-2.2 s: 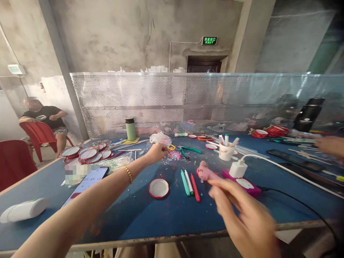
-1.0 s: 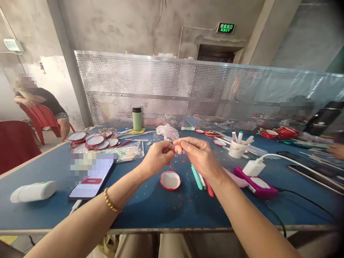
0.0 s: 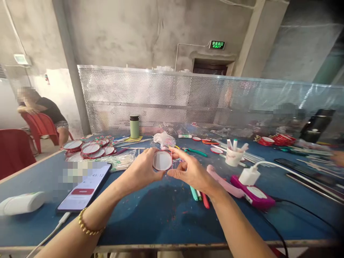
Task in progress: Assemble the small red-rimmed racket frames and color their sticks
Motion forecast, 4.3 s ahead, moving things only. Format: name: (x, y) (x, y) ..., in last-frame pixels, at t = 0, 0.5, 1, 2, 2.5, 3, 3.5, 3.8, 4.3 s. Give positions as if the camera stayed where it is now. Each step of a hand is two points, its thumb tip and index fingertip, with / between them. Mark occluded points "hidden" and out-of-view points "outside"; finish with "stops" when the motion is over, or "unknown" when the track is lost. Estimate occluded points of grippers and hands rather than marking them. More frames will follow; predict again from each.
small red-rimmed round racket frame: (162, 161) (170, 169) (171, 166) (166, 156) (168, 158) (167, 155) (168, 158) (168, 161) (173, 169)
left hand: (164, 171)/(164, 156) (170, 180)/(169, 158) (166, 169)/(169, 164) (162, 158)/(159, 163) (162, 159)/(159, 164) (161, 157)/(159, 163) (161, 160)/(160, 164) (163, 162)/(162, 167) (165, 168)/(162, 174)
right hand: (167, 172)/(168, 148) (161, 176)/(164, 159) (163, 169)/(166, 156) (163, 164)/(161, 151) (167, 160)/(166, 153) (166, 160)/(165, 152) (168, 157)/(166, 151) (172, 153)/(170, 150) (174, 155)/(171, 158)

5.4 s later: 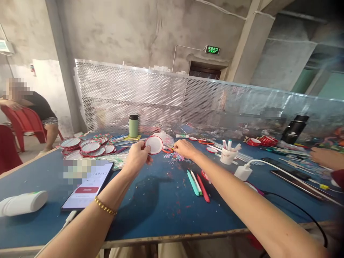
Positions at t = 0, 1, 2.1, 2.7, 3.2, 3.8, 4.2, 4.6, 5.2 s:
small red-rimmed round racket frame: (154, 145) (157, 148) (159, 149) (159, 149) (159, 150) (159, 150) (160, 151) (171, 162) (175, 165)
thin elastic band: hidden hidden hidden hidden hidden hidden (176, 149) (175, 149) (182, 154)
left hand: (151, 148)/(151, 149) (153, 150)/(153, 153) (154, 152)/(154, 154) (154, 152)/(154, 155) (154, 152)/(154, 155) (154, 152)/(154, 155) (156, 154)/(156, 155) (169, 162)/(168, 163) (177, 160)/(177, 160)
right hand: (176, 150)/(175, 152) (177, 156)/(176, 154) (181, 156)/(178, 157) (181, 157)/(178, 158) (179, 157)/(176, 157) (180, 156)/(178, 156) (178, 151)/(178, 152) (176, 150)/(178, 152) (176, 158)/(175, 162)

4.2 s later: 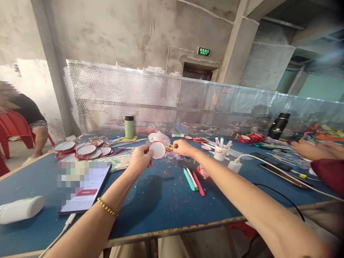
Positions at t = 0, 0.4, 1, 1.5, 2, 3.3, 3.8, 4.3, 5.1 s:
small red-rimmed round racket frame: (157, 150) (168, 160) (172, 163) (174, 173) (169, 159) (167, 162) (167, 163) (167, 163) (164, 153)
thin elastic band: (172, 148) (171, 148) (178, 153) (178, 154) (180, 151) hidden hidden hidden hidden
left hand: (153, 153)/(153, 155) (166, 160)/(166, 161) (174, 158)/(174, 158) (176, 166)/(176, 170) (168, 155)/(165, 159) (162, 158)/(163, 164) (162, 159)/(163, 165) (162, 159)/(163, 165) (158, 150)/(161, 155)
right hand: (175, 150)/(174, 151) (173, 148)/(174, 150) (172, 156)/(172, 160) (179, 150)/(179, 158) (195, 147)/(192, 155) (165, 165)/(164, 151) (164, 163)/(164, 151) (165, 163)/(163, 153) (170, 153)/(164, 158)

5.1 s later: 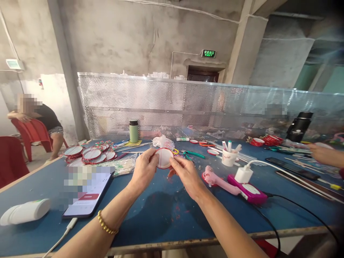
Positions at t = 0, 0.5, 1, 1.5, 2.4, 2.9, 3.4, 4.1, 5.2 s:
small red-rimmed round racket frame: (164, 158) (162, 156) (164, 157) (165, 159) (164, 158) (168, 162) (170, 168) (171, 170) (153, 152)
left hand: (158, 156)/(161, 160) (157, 154)/(159, 157) (158, 155)/(161, 158) (159, 156)/(161, 160) (159, 155)/(161, 159) (165, 157)/(165, 162) (165, 163)/(165, 169) (166, 166)/(168, 172) (154, 155)/(154, 154)
right hand: (169, 158)/(164, 163) (166, 168)/(162, 163) (168, 173)/(161, 160) (167, 171)/(161, 158) (167, 174)/(160, 160) (170, 165)/(165, 156) (174, 157)/(172, 157) (173, 158)/(172, 161) (177, 156)/(175, 158)

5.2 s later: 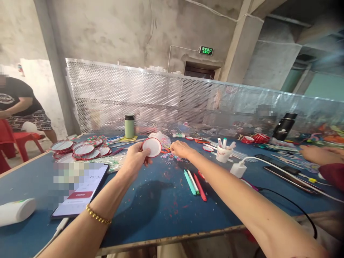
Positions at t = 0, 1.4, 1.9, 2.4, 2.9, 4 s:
small red-rimmed round racket frame: (152, 148) (158, 152) (164, 157) (168, 158) (170, 161) (166, 167)
left hand: (153, 151)/(152, 150) (156, 156)/(157, 154) (166, 158)/(165, 158) (169, 158)/(168, 162) (171, 161)/(170, 164) (165, 166)/(166, 169)
right hand: (174, 152)/(172, 154) (174, 151)/(178, 154) (173, 151)/(175, 156) (169, 157)/(166, 162) (182, 146)/(181, 153) (169, 167)/(166, 152)

